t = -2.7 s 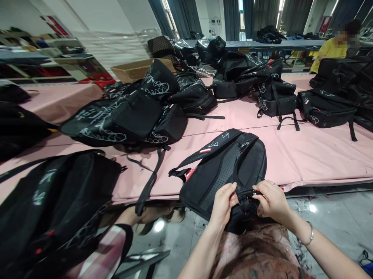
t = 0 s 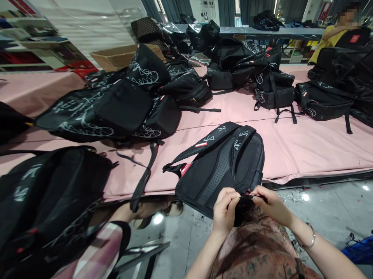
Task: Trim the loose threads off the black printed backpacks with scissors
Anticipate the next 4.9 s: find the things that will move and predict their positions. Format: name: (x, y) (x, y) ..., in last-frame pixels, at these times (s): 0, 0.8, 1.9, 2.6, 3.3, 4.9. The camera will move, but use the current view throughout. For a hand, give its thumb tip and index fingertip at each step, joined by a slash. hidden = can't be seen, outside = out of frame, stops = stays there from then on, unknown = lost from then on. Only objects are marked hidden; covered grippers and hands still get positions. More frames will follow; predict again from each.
small thread snips with red tassel: (258, 197) (251, 189) (250, 195) (248, 198) (253, 177) (254, 186)
left hand: (237, 197)/(241, 201) (237, 194)/(238, 198) (240, 196)/(242, 193) (238, 196)/(237, 200) (241, 200)/(243, 197) unknown
right hand: (253, 197)/(251, 202) (251, 188)/(249, 192) (254, 198)/(250, 192) (241, 201)/(247, 200) (247, 181)/(250, 186) (245, 189)/(250, 190)

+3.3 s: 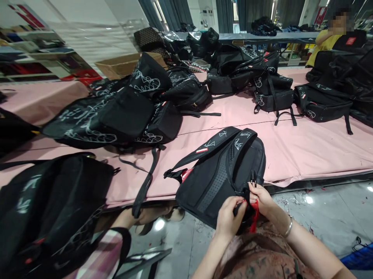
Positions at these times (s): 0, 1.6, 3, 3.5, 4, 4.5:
small thread snips with red tassel: (254, 181) (255, 190) (246, 195) (253, 187) (247, 194) (243, 195)
right hand: (248, 184)/(251, 189) (246, 192)/(252, 194) (250, 196)/(246, 195) (242, 192)/(247, 195) (247, 195)/(243, 191) (247, 198)/(243, 196)

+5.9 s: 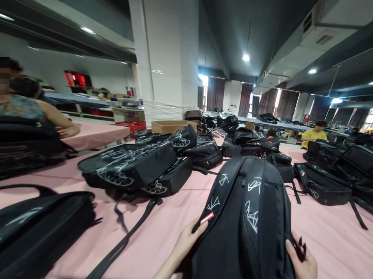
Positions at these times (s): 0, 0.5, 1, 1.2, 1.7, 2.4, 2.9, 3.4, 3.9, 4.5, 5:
black backpack with white scribble print: (245, 221) (243, 213) (245, 216) (244, 215) (244, 215) (244, 215) (250, 207) (256, 206) (252, 207) (254, 210) (255, 209)
small thread snips with red tassel: (301, 250) (284, 241) (264, 230) (254, 225) (248, 219) (262, 228) (296, 210) (287, 201) (272, 201) (266, 203) (264, 204)
left hand: (207, 221)/(209, 216) (206, 191)/(205, 176) (229, 202)/(227, 194) (229, 194)/(229, 195) (231, 194)/(230, 197) (215, 176)/(217, 173) (223, 210)/(227, 194) (250, 219)/(255, 216) (248, 187)/(249, 187) (249, 186)/(248, 191) (247, 182)/(245, 189)

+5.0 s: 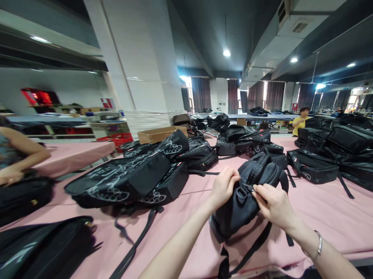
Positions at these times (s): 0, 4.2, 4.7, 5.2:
black backpack with white scribble print: (246, 197) (266, 201) (263, 230) outside
small thread snips with red tassel: (254, 191) hidden outside (281, 235)
left hand: (236, 175)/(236, 181) (242, 212)/(237, 205) (260, 271)/(269, 257) (217, 265)/(214, 256)

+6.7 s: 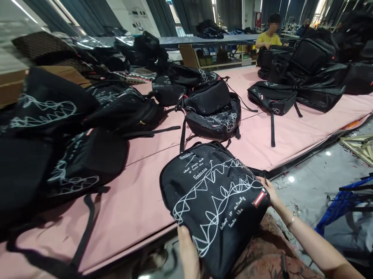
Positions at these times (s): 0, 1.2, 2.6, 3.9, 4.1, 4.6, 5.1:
black backpack with white scribble print: (214, 200) (211, 192) (211, 195) (215, 197) (214, 196) (209, 197) (207, 197)
small thread snips with red tassel: (265, 180) (272, 199) (280, 186) (272, 188) (271, 189) (264, 194) (268, 189)
right hand: (260, 181)/(255, 180) (270, 201)/(270, 202) (278, 188)/(276, 185) (271, 190)/(268, 189) (270, 191)/(267, 190) (265, 195)/(261, 194) (269, 191)/(265, 188)

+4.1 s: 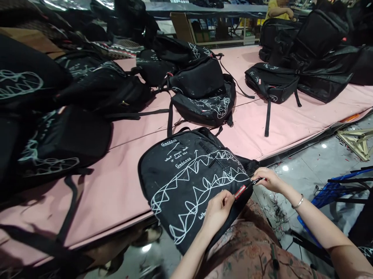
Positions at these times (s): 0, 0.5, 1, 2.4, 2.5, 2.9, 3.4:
black backpack with white scribble print: (195, 186) (188, 188) (184, 188) (193, 166) (193, 164) (180, 189) (182, 190)
small thread snips with red tassel: (256, 181) (248, 186) (252, 182) (250, 201) (248, 208) (247, 215) (247, 213)
right hand: (254, 183)/(252, 182) (248, 188)/(245, 187) (252, 185)/(249, 180) (247, 206)/(245, 196) (249, 211)/(245, 204) (247, 221)/(244, 210) (246, 219)/(244, 210)

